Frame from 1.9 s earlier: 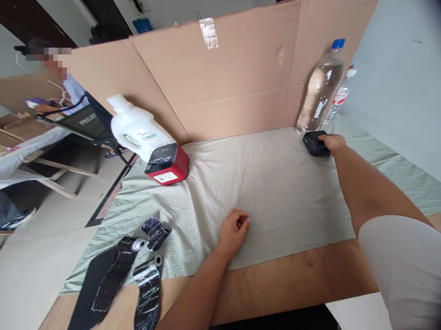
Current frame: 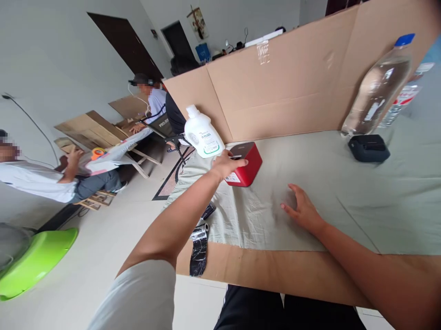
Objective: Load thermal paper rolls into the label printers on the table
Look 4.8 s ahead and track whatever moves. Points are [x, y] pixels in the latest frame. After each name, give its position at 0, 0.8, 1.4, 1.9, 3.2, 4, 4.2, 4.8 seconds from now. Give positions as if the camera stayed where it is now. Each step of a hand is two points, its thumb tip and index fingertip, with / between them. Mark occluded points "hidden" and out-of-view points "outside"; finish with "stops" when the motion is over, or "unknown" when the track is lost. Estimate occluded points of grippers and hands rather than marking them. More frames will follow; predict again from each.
red and black label printer: [243, 163] [290, 204] [287, 204] [287, 204] [295, 203] stops
black-printed paper roll with short tail: hidden hidden hidden hidden [290, 202] [290, 196] [290, 194] [210, 203]
left hand: [246, 162]/[232, 157] [304, 237]/[280, 207] [268, 213]/[265, 188] [268, 213]/[269, 181] unknown
right hand: [282, 204]/[285, 185] [306, 191]/[295, 177] [285, 227]/[286, 217] [285, 226]/[286, 217] [292, 228]/[291, 215] [317, 194]/[305, 197] [315, 194]/[304, 196] [310, 196]/[302, 196]

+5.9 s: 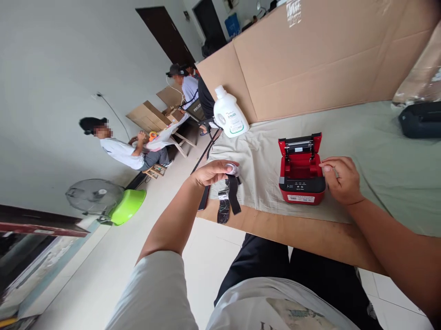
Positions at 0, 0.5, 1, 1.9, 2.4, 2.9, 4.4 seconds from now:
white paper roll with long black tail: [232, 171] [303, 172] [288, 164] [302, 186] [310, 177] [309, 175] [308, 159]
left hand: [235, 170]/[239, 166] [304, 168]/[304, 165] [288, 160]/[286, 159] [303, 189]/[302, 185] [302, 193]/[308, 165] [307, 175]/[309, 170] [301, 163]/[307, 155]
right hand: [326, 167]/[319, 167] [304, 188]/[304, 184] [305, 190]/[301, 190] [312, 181]/[309, 181] [309, 185]/[311, 180] [317, 181]/[310, 184] [329, 185]/[321, 169]

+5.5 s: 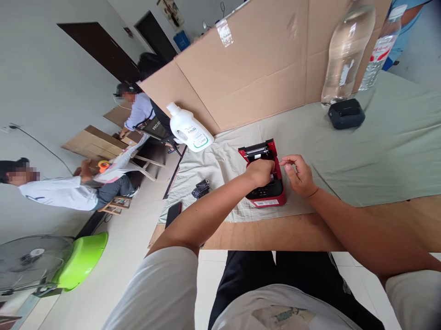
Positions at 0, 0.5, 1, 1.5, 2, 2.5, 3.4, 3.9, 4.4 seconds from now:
red and black label printer: [265, 178] [265, 178] [265, 178] [265, 178] [262, 176] [261, 179] [269, 178] [216, 143] [208, 145]
white paper roll with long black tail: [267, 179] [263, 182] [260, 184] [261, 183] [261, 185] hidden hidden hidden hidden
left hand: [267, 177]/[272, 174] [268, 161]/[269, 173] [247, 179]/[254, 176] [248, 173]/[257, 173] [249, 158]/[249, 145] [250, 194]/[254, 178] [250, 181]/[252, 170] [206, 140]/[209, 139] [199, 144]/[196, 141]
right hand: [286, 165]/[282, 160] [273, 177]/[265, 173] [269, 189]/[266, 184] [270, 187]/[266, 184] [266, 206]/[262, 194] [264, 202]/[263, 186] [281, 166]/[280, 169] [274, 177]/[273, 174] [273, 177]/[272, 177]

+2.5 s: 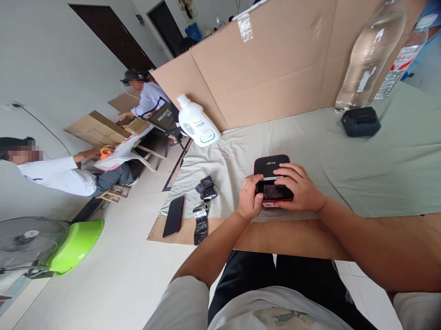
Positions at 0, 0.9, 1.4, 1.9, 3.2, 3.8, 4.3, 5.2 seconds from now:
red and black label printer: [272, 181] [279, 180] [225, 140] [217, 142] stops
small black label printer: [360, 122] [360, 122] [360, 122] [360, 122] [310, 139] [262, 173] [270, 173] [274, 181]
left hand: [262, 195]/[265, 178] [261, 182]/[261, 171] [216, 135]/[218, 135] [208, 139]/[205, 136] [265, 171]/[265, 170] [252, 163]/[253, 158] [257, 173]/[258, 158] [261, 176]/[267, 169]
right hand: [273, 204]/[274, 187] [292, 169]/[289, 172] [283, 179]/[281, 176] [282, 180]/[280, 180] [308, 149]/[322, 130] [260, 174]/[275, 152] [267, 174]/[275, 154] [281, 159]/[286, 169]

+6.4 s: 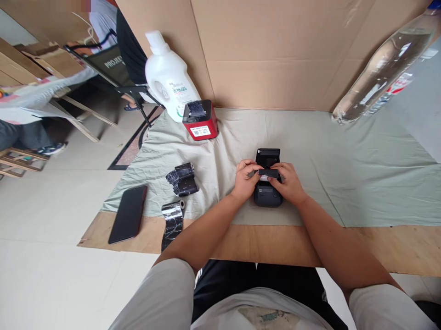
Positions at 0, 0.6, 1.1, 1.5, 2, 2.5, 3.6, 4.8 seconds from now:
thin white paper roll: [267, 174] [266, 180] [184, 207] [188, 195] stops
glossy black-printed paper roll: [173, 210] [173, 210] [173, 210] [162, 209] [258, 198] [271, 178] hidden hidden
left hand: [262, 170]/[262, 170] [259, 182]/[262, 181] [171, 215]/[180, 198] [165, 213]/[166, 198] [259, 207]/[262, 194] [269, 181]/[273, 174] [264, 175]/[256, 174] [262, 173]/[254, 164]
right hand: [271, 176]/[269, 173] [281, 175]/[275, 176] [291, 166]/[277, 172] [288, 164]/[276, 171] [290, 163]/[278, 169] [292, 161]/[279, 168] [278, 165]/[278, 174] [267, 174]/[266, 169]

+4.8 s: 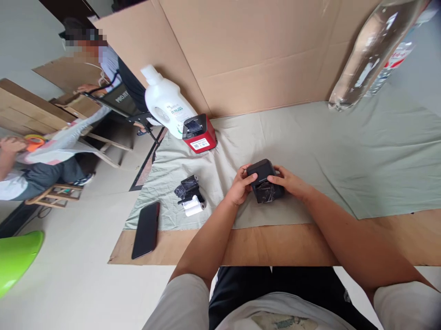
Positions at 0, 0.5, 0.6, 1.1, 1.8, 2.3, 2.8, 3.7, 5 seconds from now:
red and black label printer: [199, 134] [199, 134] [199, 134] [199, 134] [198, 133] [216, 134] [275, 174] stops
small black label printer: [265, 181] [324, 128] [341, 120] [354, 120] stops
left hand: [258, 175]/[251, 168] [259, 172]/[256, 174] [260, 173]/[257, 175] [266, 181]/[265, 180] [209, 130]/[179, 125] [222, 138]/[189, 123] [282, 200]/[258, 175] unknown
right hand: [264, 176]/[265, 170] [328, 119]/[323, 126] [350, 107]/[344, 115] [318, 131]/[322, 124] [263, 191]/[261, 179] [262, 181]/[262, 167] [295, 149]/[276, 158] [273, 198]/[277, 188] [304, 178]/[293, 172]

